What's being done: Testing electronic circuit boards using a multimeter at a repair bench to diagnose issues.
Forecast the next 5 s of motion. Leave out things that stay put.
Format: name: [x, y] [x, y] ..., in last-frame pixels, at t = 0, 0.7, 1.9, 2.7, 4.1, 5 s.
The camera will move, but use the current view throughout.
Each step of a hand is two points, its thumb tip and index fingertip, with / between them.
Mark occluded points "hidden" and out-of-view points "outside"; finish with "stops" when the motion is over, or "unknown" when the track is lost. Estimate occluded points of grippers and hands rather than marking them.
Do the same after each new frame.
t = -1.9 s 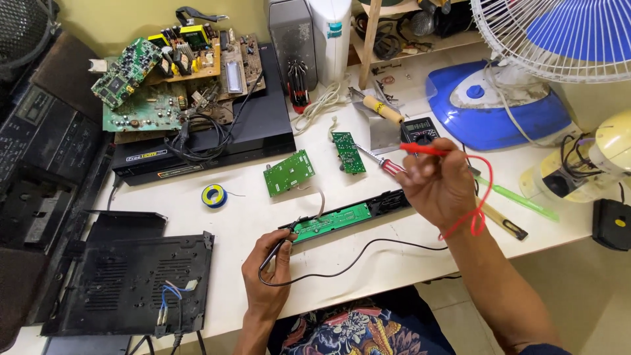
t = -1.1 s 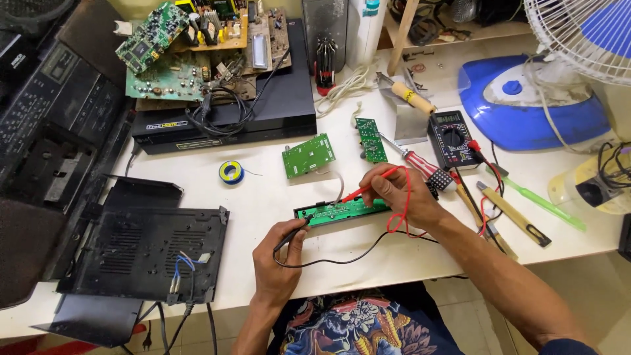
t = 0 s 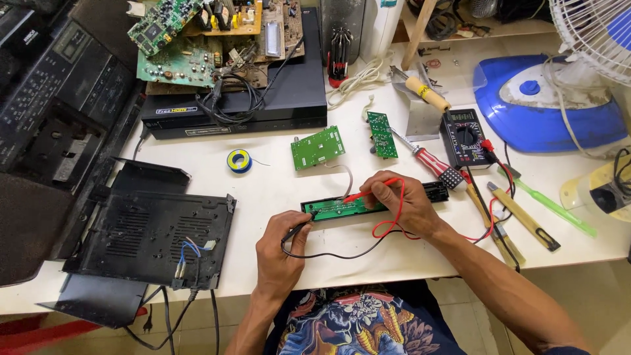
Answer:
red multimeter probe: [365, 193] [359, 199] [354, 203] stops
right hand: [375, 186]/[363, 191] [367, 196]/[357, 197] [361, 201]/[352, 201] [357, 204]/[349, 203] stops

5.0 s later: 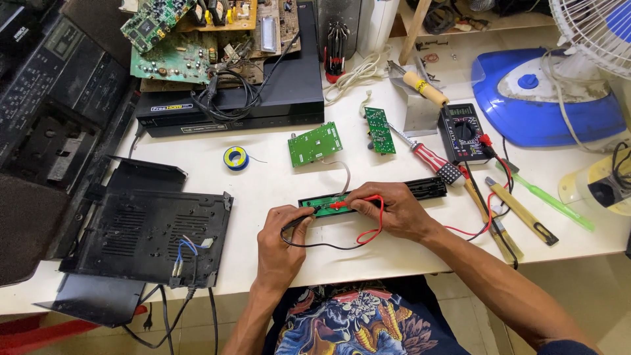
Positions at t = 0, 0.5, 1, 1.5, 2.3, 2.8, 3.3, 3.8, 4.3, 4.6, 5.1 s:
red multimeter probe: [349, 202] [349, 203] [362, 198] [364, 197] [354, 197] [351, 199] [352, 199] [351, 199] [351, 200] [351, 200] [372, 192]
right hand: [353, 200]/[344, 199] [353, 201]/[344, 200] [369, 189]/[360, 196] [371, 186]/[363, 193] [358, 193]/[351, 195] [356, 195]/[347, 196] [356, 195]/[347, 196] [355, 196]/[347, 196] [356, 196]/[347, 196] [355, 195]/[346, 196] [382, 185]/[375, 191]

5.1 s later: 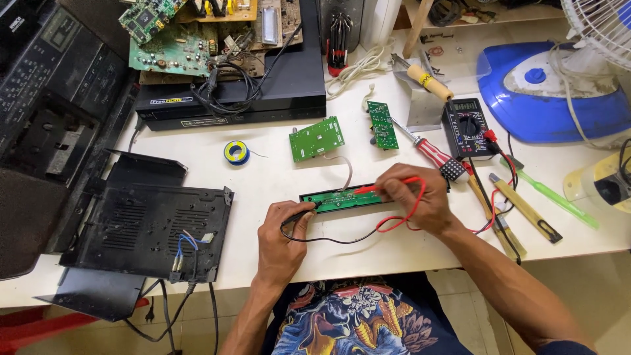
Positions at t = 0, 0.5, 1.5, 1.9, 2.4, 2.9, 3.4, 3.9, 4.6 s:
red multimeter probe: [375, 187] [391, 180] [365, 197] [364, 195] [364, 195] [364, 195] [365, 195] [365, 195] [376, 192]
right hand: [385, 180]/[377, 186] [403, 170]/[394, 177] [369, 198]/[361, 197] [369, 195]/[361, 194] [368, 194]/[361, 195] [367, 194]/[361, 196] [368, 195]/[361, 196] [368, 195]/[361, 195] [384, 192]/[377, 193]

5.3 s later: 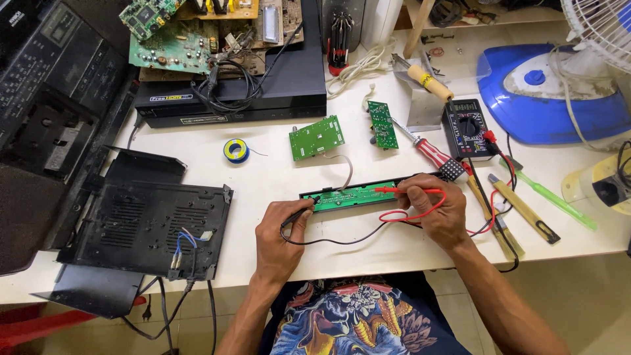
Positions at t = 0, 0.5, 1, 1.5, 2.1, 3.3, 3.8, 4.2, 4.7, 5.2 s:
red multimeter probe: [395, 190] [381, 197] [378, 198] [377, 198] [376, 198] [376, 199] [375, 199] [376, 199] [376, 199] [393, 187]
right hand: [411, 186]/[398, 187] [391, 195]/[382, 196] [386, 196]/[377, 196] [387, 196]/[377, 196] [387, 196]/[378, 196] [386, 196]/[377, 196] [385, 197]/[377, 197] [385, 196]/[376, 196] [384, 196]/[375, 196] [404, 194]/[397, 188]

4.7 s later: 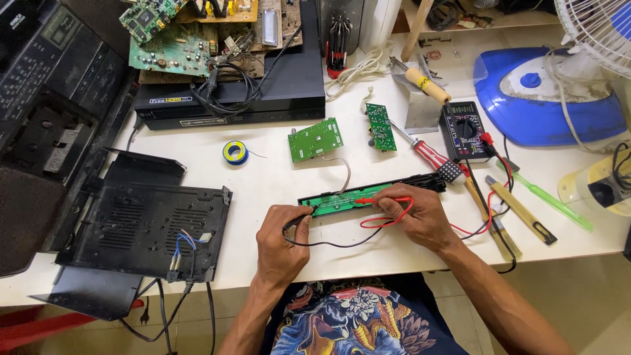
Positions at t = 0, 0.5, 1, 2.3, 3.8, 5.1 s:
red multimeter probe: [375, 200] [392, 189] [535, 129] [474, 119] [482, 120] [437, 198]
black multimeter probe: [297, 219] [297, 220] [299, 217] [298, 217] [294, 206] [369, 218]
left hand: [306, 213]/[312, 209] [306, 214]/[312, 207] [307, 217]/[311, 209] [306, 218]/[310, 211] [300, 215]/[302, 200] [370, 228]/[377, 207]
right hand: [383, 198]/[374, 198] [402, 195]/[395, 189] [533, 95]/[517, 119] [462, 120]/[477, 129] [471, 124]/[487, 124] [432, 243]/[425, 184]

